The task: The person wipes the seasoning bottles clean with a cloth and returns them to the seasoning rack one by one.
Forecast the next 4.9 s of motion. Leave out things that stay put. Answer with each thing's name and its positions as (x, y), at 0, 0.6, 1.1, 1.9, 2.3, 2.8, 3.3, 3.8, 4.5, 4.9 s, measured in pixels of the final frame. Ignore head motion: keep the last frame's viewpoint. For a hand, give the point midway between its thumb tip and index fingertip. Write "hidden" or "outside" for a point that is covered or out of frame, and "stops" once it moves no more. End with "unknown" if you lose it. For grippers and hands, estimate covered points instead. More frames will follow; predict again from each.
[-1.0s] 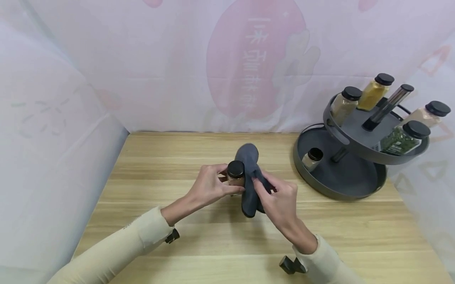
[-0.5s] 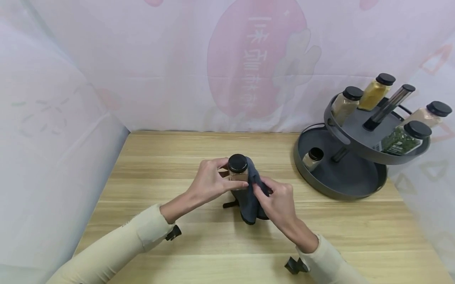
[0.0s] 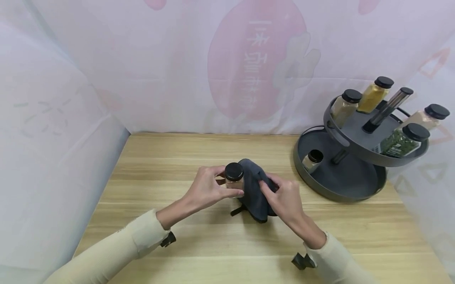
brown spice jar with black lid: (235, 177) (224, 190) (221, 196) (220, 199) (220, 199) (222, 198) (224, 197) (225, 197) (229, 189) (236, 182)
dark gray cleaning cloth: (256, 189) (263, 183) (269, 180) (272, 182) (271, 182) (271, 184) (268, 183) (265, 186) (263, 185) (252, 185)
left hand: (236, 185) (225, 196) (220, 202) (220, 201) (218, 198) (221, 198) (225, 198) (226, 200) (228, 194) (234, 188)
right hand: (254, 179) (265, 171) (273, 169) (276, 170) (277, 171) (276, 171) (274, 172) (269, 175) (267, 175) (251, 179)

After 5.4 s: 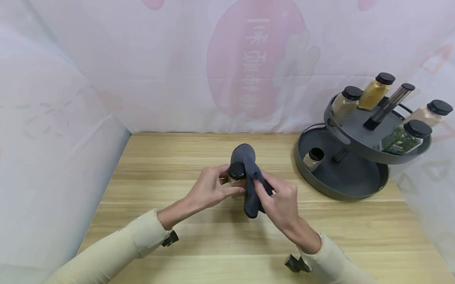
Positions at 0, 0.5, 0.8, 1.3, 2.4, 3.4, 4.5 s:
brown spice jar with black lid: (237, 176) (238, 173) (237, 174) (236, 175) (236, 173) (231, 183) (223, 195)
dark gray cleaning cloth: (251, 180) (253, 187) (251, 174) (250, 175) (251, 192) (262, 184) (269, 181)
left hand: (236, 183) (236, 181) (236, 181) (235, 182) (235, 179) (229, 189) (221, 199)
right hand: (248, 177) (247, 176) (249, 172) (248, 172) (246, 183) (264, 171) (274, 169)

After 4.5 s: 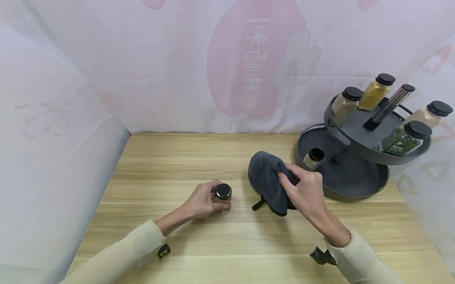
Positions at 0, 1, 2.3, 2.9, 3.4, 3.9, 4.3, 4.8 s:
brown spice jar with black lid: (223, 196) (224, 197) (228, 195) (234, 194) (236, 189) (236, 187) (236, 182) (235, 181)
dark gray cleaning cloth: (269, 181) (268, 183) (267, 186) (260, 188) (252, 191) (252, 197) (250, 202) (249, 202)
left hand: (221, 199) (223, 198) (230, 199) (233, 199) (236, 196) (237, 192) (236, 189) (235, 187)
right hand: (274, 169) (272, 171) (270, 174) (263, 177) (253, 183) (248, 186) stops

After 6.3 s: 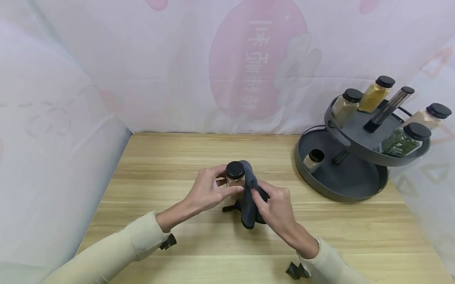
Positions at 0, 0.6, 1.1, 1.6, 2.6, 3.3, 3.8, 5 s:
brown spice jar with black lid: (235, 177) (233, 180) (229, 190) (228, 197) (225, 198) (227, 198) (228, 198) (233, 190)
dark gray cleaning cloth: (250, 195) (253, 197) (263, 185) (271, 182) (273, 184) (273, 185) (271, 187) (259, 191)
left hand: (235, 184) (233, 185) (229, 195) (226, 199) (225, 200) (227, 197) (227, 198) (232, 193)
right hand: (245, 186) (250, 183) (267, 172) (277, 169) (279, 171) (279, 173) (276, 174) (261, 180)

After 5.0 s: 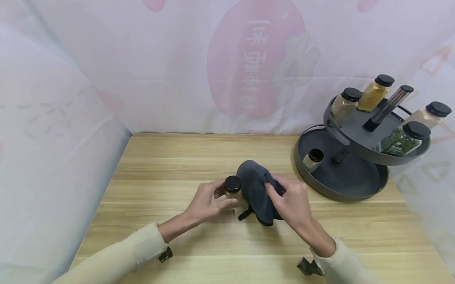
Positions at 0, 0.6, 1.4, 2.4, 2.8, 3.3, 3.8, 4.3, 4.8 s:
brown spice jar with black lid: (232, 190) (236, 182) (237, 180) (233, 178) (233, 176) (233, 176) (230, 185) (228, 193) (227, 197)
dark gray cleaning cloth: (258, 191) (251, 200) (252, 192) (249, 193) (246, 200) (251, 200) (261, 187) (270, 186) (273, 186)
left hand: (231, 193) (234, 187) (235, 185) (232, 182) (231, 179) (231, 179) (227, 189) (225, 195) (224, 200)
right hand: (260, 180) (245, 192) (246, 183) (243, 183) (243, 191) (248, 186) (265, 175) (276, 173) (279, 173)

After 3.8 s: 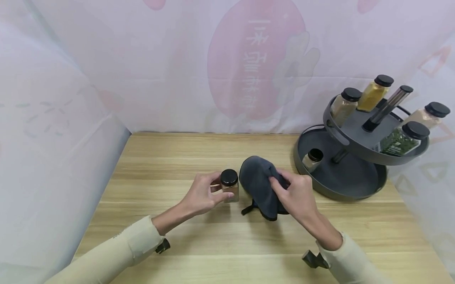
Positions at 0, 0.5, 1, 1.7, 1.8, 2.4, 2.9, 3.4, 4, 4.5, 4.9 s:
brown spice jar with black lid: (230, 185) (228, 192) (226, 197) (225, 197) (225, 197) (230, 195) (231, 196) (231, 196) (229, 195) (232, 178) (237, 176)
dark gray cleaning cloth: (261, 186) (270, 186) (273, 185) (274, 186) (275, 187) (273, 188) (272, 189) (270, 189) (269, 188) (268, 183) (258, 182)
left hand: (227, 188) (225, 195) (224, 199) (226, 195) (226, 193) (229, 194) (225, 199) (221, 197) (221, 194) (226, 176) (228, 173)
right hand: (265, 174) (276, 173) (279, 173) (280, 173) (280, 174) (277, 176) (276, 176) (274, 177) (274, 176) (273, 171) (262, 171)

